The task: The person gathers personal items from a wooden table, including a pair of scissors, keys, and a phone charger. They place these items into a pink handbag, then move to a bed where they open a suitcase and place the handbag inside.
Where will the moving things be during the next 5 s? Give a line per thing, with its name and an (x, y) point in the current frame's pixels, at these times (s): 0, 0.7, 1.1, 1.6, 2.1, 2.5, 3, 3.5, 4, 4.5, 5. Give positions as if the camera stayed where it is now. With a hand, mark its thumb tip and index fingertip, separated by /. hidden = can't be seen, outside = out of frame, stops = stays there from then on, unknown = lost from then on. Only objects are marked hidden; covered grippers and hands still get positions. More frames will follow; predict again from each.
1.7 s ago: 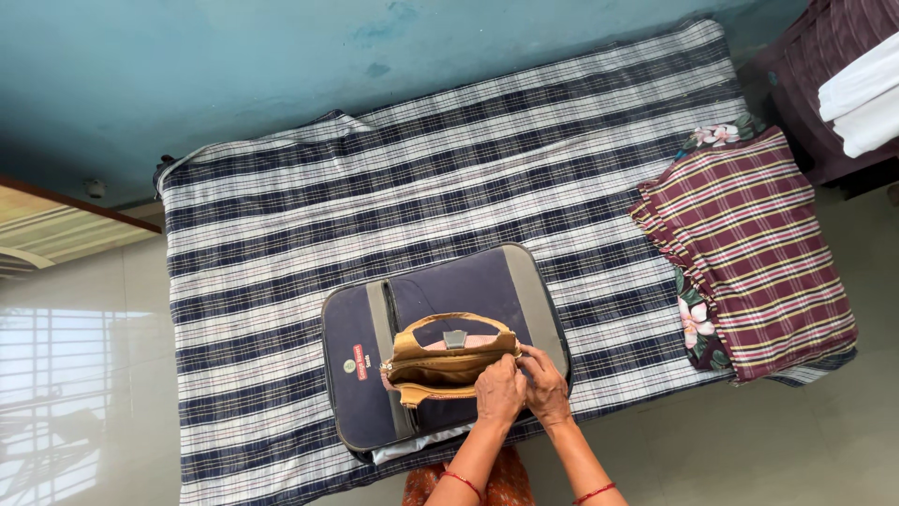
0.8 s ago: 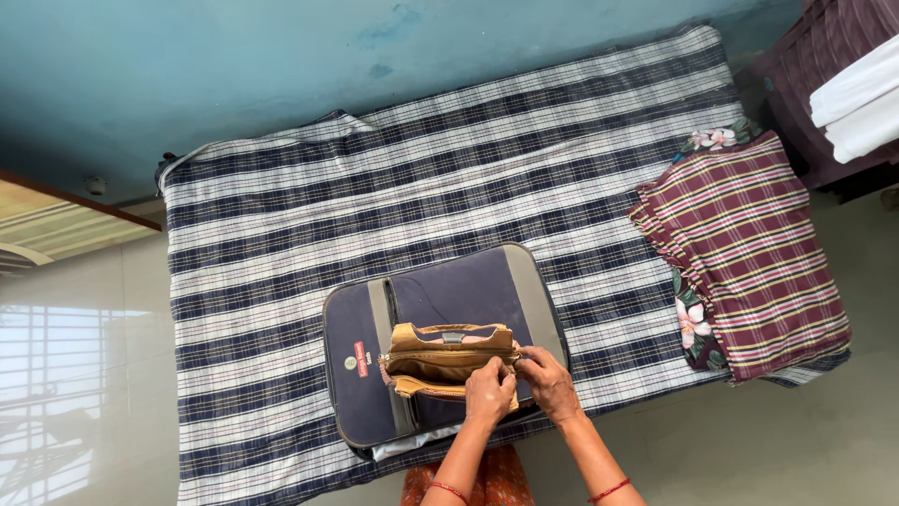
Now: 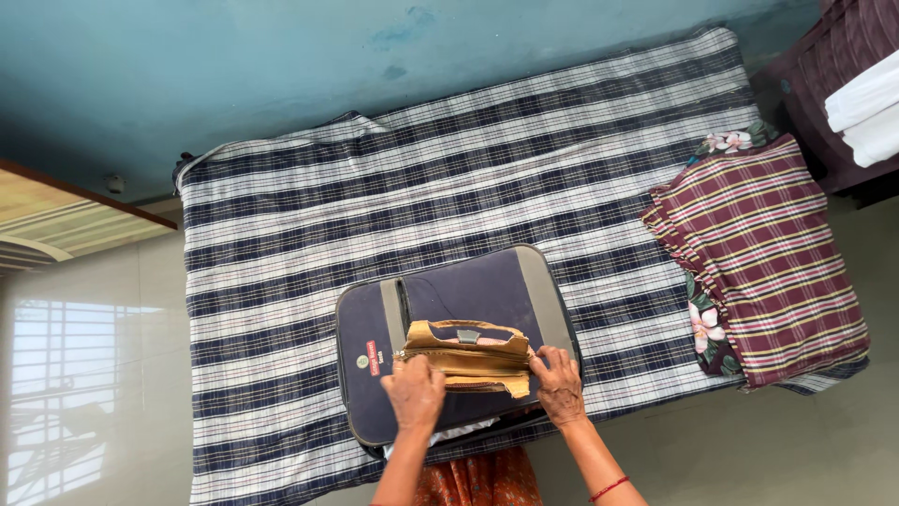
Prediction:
pink handbag with tan straps: (465, 361) (468, 367) (474, 362) (478, 366) (472, 367) (474, 366) (459, 334) (461, 324) stops
left hand: (434, 367)/(429, 369) (401, 363)/(397, 372) (415, 388)/(411, 344) (441, 383)/(428, 356) (433, 379)/(432, 362) (424, 372)/(428, 354) (432, 316)/(419, 302) (433, 311)/(416, 293) (437, 315)/(417, 294) (432, 315)/(420, 299) (432, 316)/(422, 303)
right hand: (548, 375)/(531, 359) (545, 380)/(534, 373) (545, 373)/(537, 361) (553, 370)/(554, 360) (473, 331)/(480, 324) (463, 332)/(473, 309) (474, 304)/(478, 296) (479, 338)/(483, 323) (473, 323)/(473, 318) (470, 309)/(478, 303) (466, 316)/(479, 313)

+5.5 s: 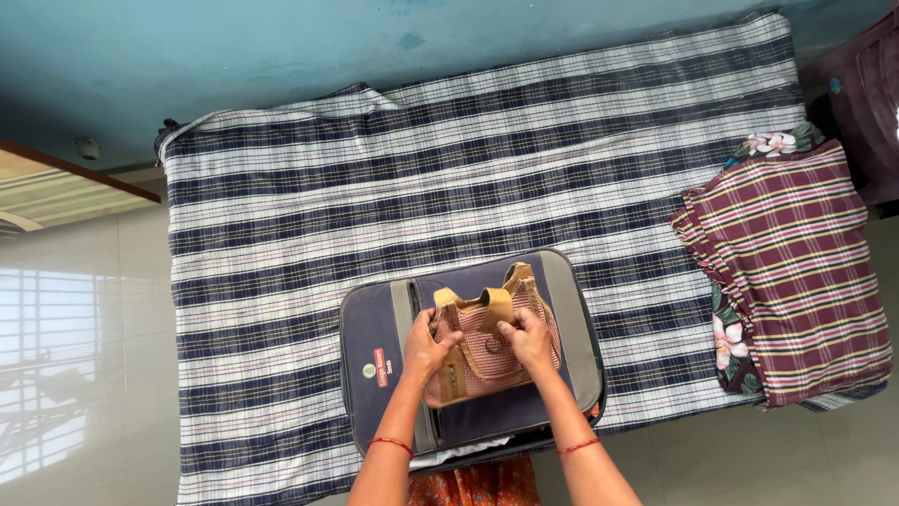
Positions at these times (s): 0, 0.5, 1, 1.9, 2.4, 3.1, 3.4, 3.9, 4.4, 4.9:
pink handbag with tan straps: (486, 342) (504, 373) (571, 444) outside outside (472, 441) (400, 422) (272, 441) (233, 441) (180, 483)
navy and grey suitcase: (471, 408) (471, 408) (471, 408) (471, 408) (471, 408) (471, 408) (493, 378) (478, 367) (474, 368) (452, 372)
left hand: (461, 334)/(440, 313) (499, 371)/(495, 354) (568, 431)/(560, 417) outside outside (422, 431)/(431, 389) (347, 429)/(355, 397) (236, 481)/(214, 462) (188, 488)/(170, 475) outside
right hand: (499, 323)/(509, 324) (555, 360)/(548, 354) (668, 434)/(650, 415) (654, 450)/(656, 422) (655, 456)/(660, 412) (664, 382)/(663, 368) (592, 387)/(608, 375) (577, 380)/(613, 392) (584, 392)/(613, 413) (633, 321)/(640, 309)

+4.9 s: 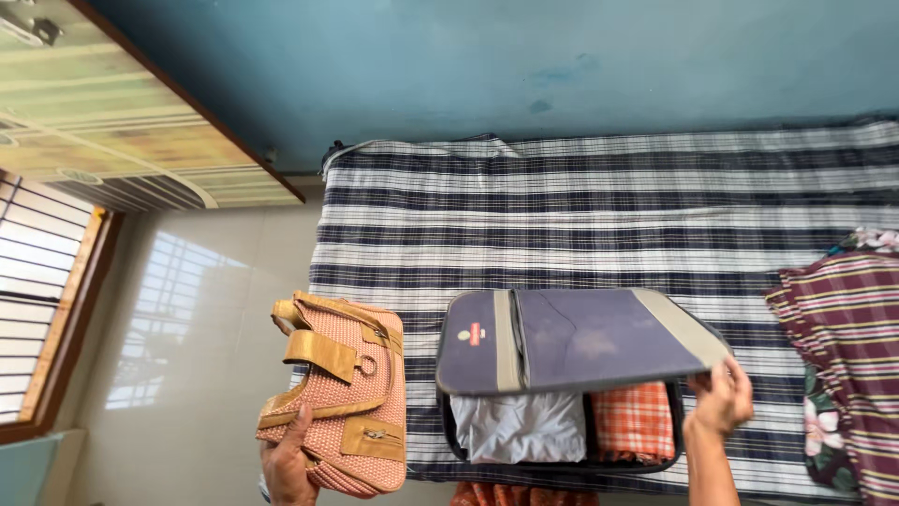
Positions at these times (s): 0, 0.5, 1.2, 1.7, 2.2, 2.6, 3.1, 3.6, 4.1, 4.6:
pink handbag with tan straps: (344, 394) (385, 392) (447, 352) (528, 275) (519, 262) (519, 242) (522, 235) (524, 229) stops
navy and grey suitcase: (569, 351) (566, 272) (573, 218) stops
left hand: (300, 412)/(297, 399) (356, 417)/(339, 405) (428, 372)/(419, 360) (512, 284)/(514, 278) (536, 292)/(544, 304) (532, 344)/(538, 345) (524, 338)/(527, 333) (517, 343)/(513, 330) (514, 372)/(509, 358) (510, 359)/(507, 345)
right hand: (721, 363)/(728, 355) (695, 214)/(711, 198) (585, 297)/(581, 302) (568, 313)/(557, 308) (546, 277)/(547, 272) (542, 245)/(548, 230) (555, 279)/(540, 258) (552, 305)/(548, 275) (539, 315)/(526, 303) (593, 266)/(614, 253)

